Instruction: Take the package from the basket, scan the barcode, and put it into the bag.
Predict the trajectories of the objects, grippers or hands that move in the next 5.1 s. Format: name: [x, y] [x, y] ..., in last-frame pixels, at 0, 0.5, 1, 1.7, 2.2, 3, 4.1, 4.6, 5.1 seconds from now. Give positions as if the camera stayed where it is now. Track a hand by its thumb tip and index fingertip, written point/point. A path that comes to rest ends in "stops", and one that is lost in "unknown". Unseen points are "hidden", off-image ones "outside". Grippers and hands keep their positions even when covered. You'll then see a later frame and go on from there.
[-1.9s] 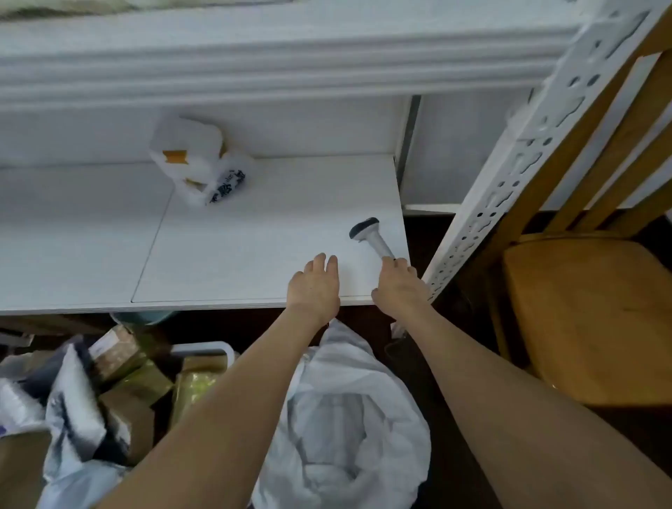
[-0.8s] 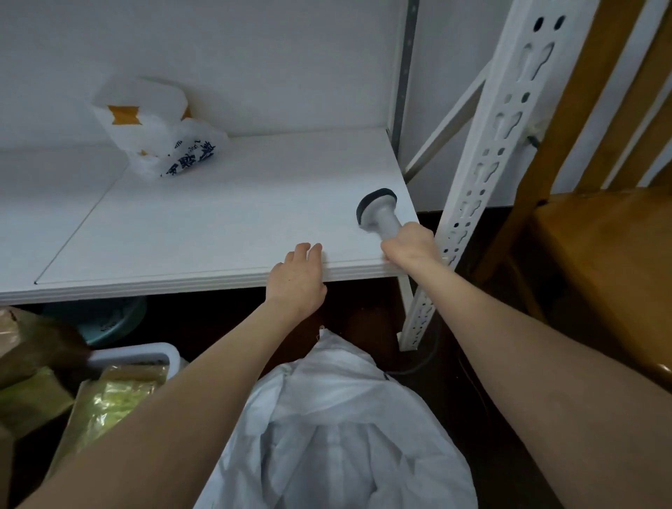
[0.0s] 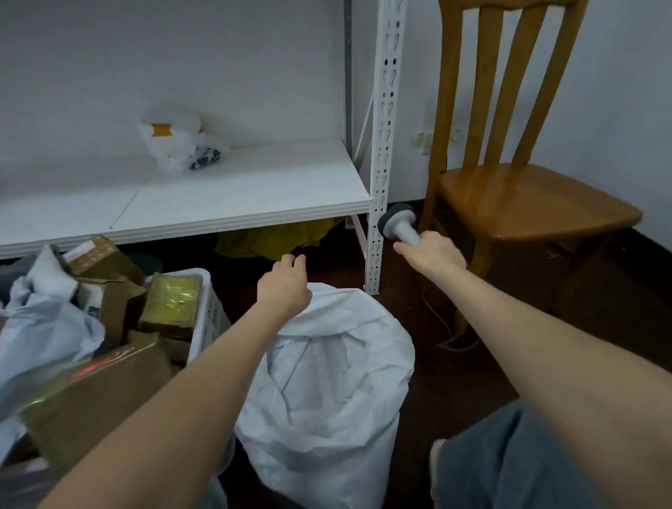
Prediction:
gray corded barcode scanner: [405, 232] [326, 330] [212, 328] [183, 334] [292, 310] [324, 322] [330, 329] [336, 335] [327, 392]
cardboard box with red sticker: [100, 404] [100, 404] [89, 408] [111, 388] [200, 332] [246, 331] [278, 328] [274, 350] [273, 355]
left hand: [303, 284]/[300, 250] [249, 358]/[239, 320] [139, 357]/[130, 336] [23, 397]/[32, 412] [108, 345]/[133, 354] [179, 333]/[185, 349] [244, 358]/[248, 359] [251, 371]/[253, 367] [257, 380]/[249, 364]
right hand: [397, 241]/[415, 248] [305, 346]/[306, 343] [189, 334]/[200, 342] [151, 342]/[170, 342] [260, 295]/[275, 306] [289, 323]/[306, 327] [305, 317]/[309, 328] [312, 341]/[321, 341] [299, 392]/[306, 399]

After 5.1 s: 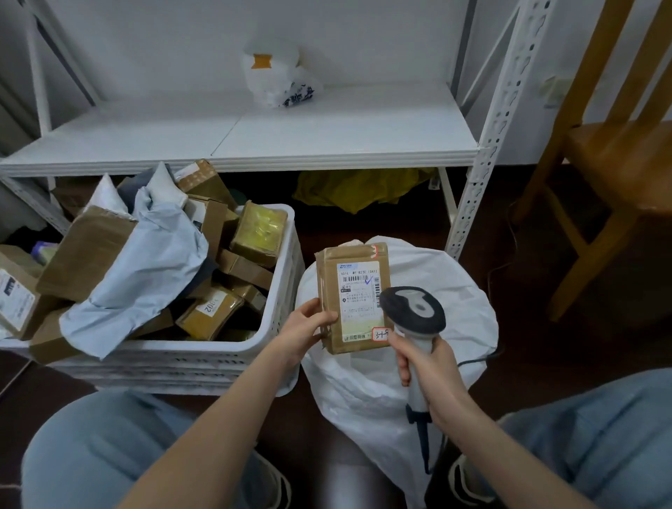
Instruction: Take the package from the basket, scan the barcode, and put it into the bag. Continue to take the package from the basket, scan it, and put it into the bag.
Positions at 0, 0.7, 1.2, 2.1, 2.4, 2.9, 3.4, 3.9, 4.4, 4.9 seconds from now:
gray corded barcode scanner: [417, 341] [391, 313] [407, 302] [397, 295] [400, 301] [372, 266] [250, 227] [165, 201] [112, 210] [138, 177]
cardboard box with red sticker: [354, 297] [358, 293] [361, 290] [369, 308] [359, 314] [357, 329] stops
plain taped cardboard box: [84, 252] [84, 252] [84, 252] [84, 252] [84, 252] [84, 252] [84, 252] [110, 239] [103, 251] [85, 207]
left hand: [338, 317]/[329, 301] [344, 308]/[333, 298] [350, 302]/[333, 296] [375, 337]/[376, 307] [352, 344]/[362, 328] [315, 285]/[313, 267] [195, 254]/[182, 235] [79, 208]/[73, 220] [66, 241]/[52, 263] outside
right hand: [387, 334]/[392, 343] [370, 314]/[374, 328] [386, 301]/[386, 306] [383, 294]/[387, 296] [384, 299]/[389, 301] [351, 267]/[356, 270] [223, 228]/[231, 234] [137, 208]/[152, 204] [75, 216]/[102, 206] [95, 173]/[116, 171]

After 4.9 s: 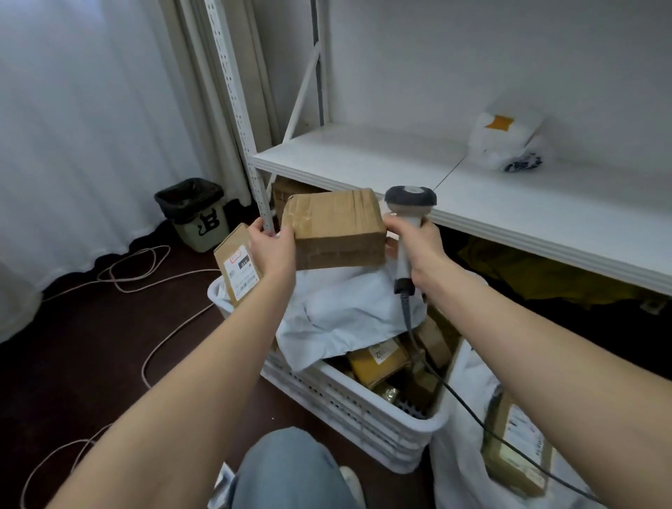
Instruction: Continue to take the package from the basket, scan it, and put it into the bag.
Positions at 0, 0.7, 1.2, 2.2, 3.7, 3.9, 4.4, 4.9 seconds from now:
gray corded barcode scanner: [407, 229] outside outside outside outside outside outside outside
plain taped cardboard box: [334, 229] [583, 385] [592, 408] [586, 401] [558, 407] [554, 408] [557, 410] [561, 412]
left hand: [287, 223]/[262, 218] [526, 362]/[527, 383] [542, 411]/[553, 388] [580, 416]/[541, 375] [562, 460]/[531, 414] [559, 459]/[526, 414] [567, 464]/[529, 414] [572, 464]/[533, 414]
right hand: [378, 216]/[388, 216] outside outside outside outside outside outside outside

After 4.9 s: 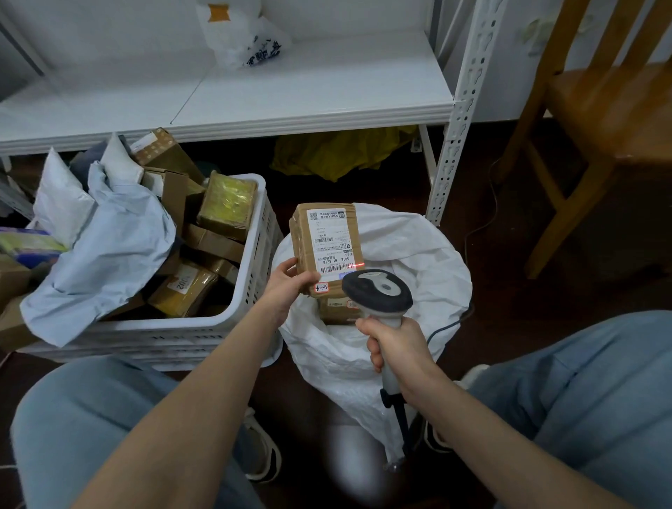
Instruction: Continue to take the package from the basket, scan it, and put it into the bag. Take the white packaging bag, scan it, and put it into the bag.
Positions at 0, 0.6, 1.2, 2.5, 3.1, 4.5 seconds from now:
gray corded barcode scanner: [384, 321] [428, 231] [414, 254] [147, 149] [145, 159] [363, 193]
plain taped cardboard box: [327, 249] [387, 255] [389, 279] hidden hidden [394, 284]
small white mailer bag: [61, 199] hidden hidden [14, 183] [26, 171] [287, 225]
left hand: [321, 278]/[301, 261] [381, 268]/[365, 267] [366, 286]/[367, 275] [80, 177]/[45, 180] [48, 186]/[44, 193] [262, 203]/[257, 203]
right hand: [356, 326]/[364, 334] [407, 230]/[412, 232] [398, 253]/[402, 255] [119, 152]/[136, 153] [123, 163]/[136, 164] [335, 204]/[353, 186]

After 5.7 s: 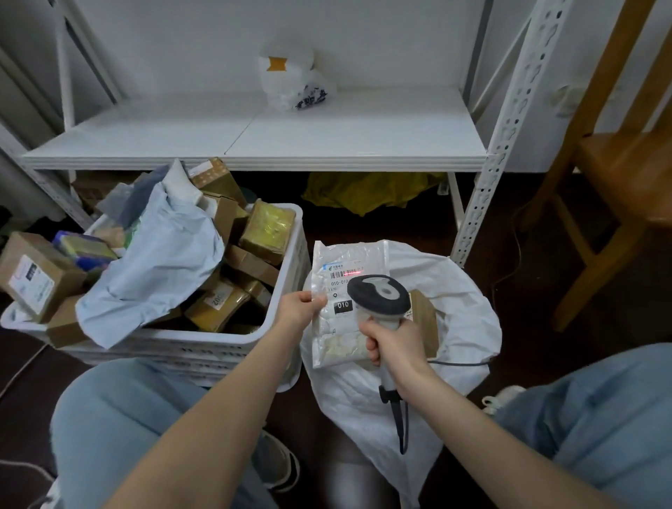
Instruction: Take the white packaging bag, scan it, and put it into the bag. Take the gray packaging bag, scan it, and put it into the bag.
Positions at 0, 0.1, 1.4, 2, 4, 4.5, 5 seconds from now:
gray corded barcode scanner: [384, 323] [385, 325] [414, 278] [372, 258] [386, 197] [396, 209] [421, 232]
small white mailer bag: [346, 302] [347, 303] [376, 304] [364, 317] stops
large light gray mailer bag: [158, 268] [158, 268] [158, 268] [158, 268] [276, 215] [347, 236] [373, 256]
left hand: [327, 298]/[326, 301] [327, 299]/[327, 302] [349, 303]/[349, 280] [315, 266]/[317, 253] [140, 194]/[158, 191] [292, 213]/[288, 250] [333, 237]/[367, 272]
right hand: [362, 329]/[364, 330] [364, 332]/[366, 333] [400, 277]/[398, 278] [356, 257]/[356, 261] [356, 202]/[374, 200] [369, 212]/[369, 205] [396, 233]/[393, 226]

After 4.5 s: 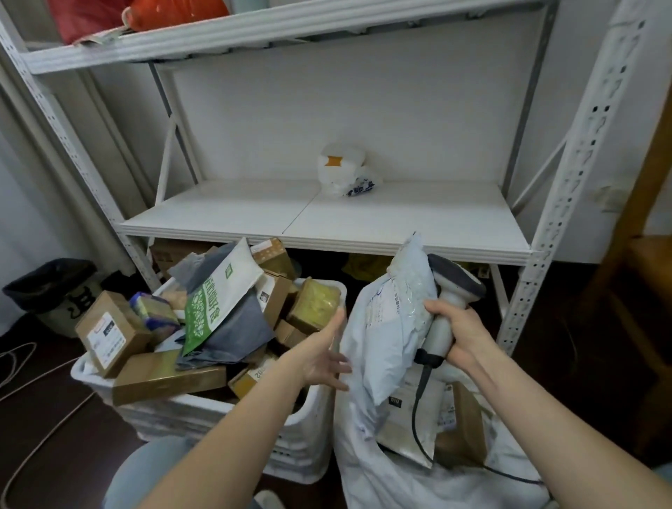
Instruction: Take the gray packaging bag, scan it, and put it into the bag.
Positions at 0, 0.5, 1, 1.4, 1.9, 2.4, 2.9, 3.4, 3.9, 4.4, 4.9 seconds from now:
gray corded barcode scanner: [445, 307] [470, 331] [483, 358] [484, 363] [465, 353] [466, 365] [457, 408] [452, 422] [452, 421] [489, 378] [459, 390]
large light gray mailer bag: [394, 325] [416, 346] [416, 345] [418, 348] [409, 361] [392, 365] [381, 363] [381, 363] [380, 365] [413, 385] [409, 425]
left hand: [347, 304]/[337, 333] [382, 327]/[413, 363] [403, 329]/[400, 356] [405, 350]/[401, 352] [378, 344]/[382, 348] [378, 357]/[371, 360] [366, 362]/[364, 361] [372, 369]/[370, 367] [373, 371]/[374, 368] [399, 366]/[393, 350] [410, 442]/[413, 420]
right hand: [419, 308]/[419, 301] [445, 330]/[440, 321] [463, 364]/[474, 355] [463, 368]/[475, 359] [434, 349]/[451, 344] [437, 357]/[451, 354] [432, 399]/[434, 404] [427, 418]/[431, 423] [425, 416]/[432, 424] [469, 373]/[471, 376] [443, 387]/[444, 388]

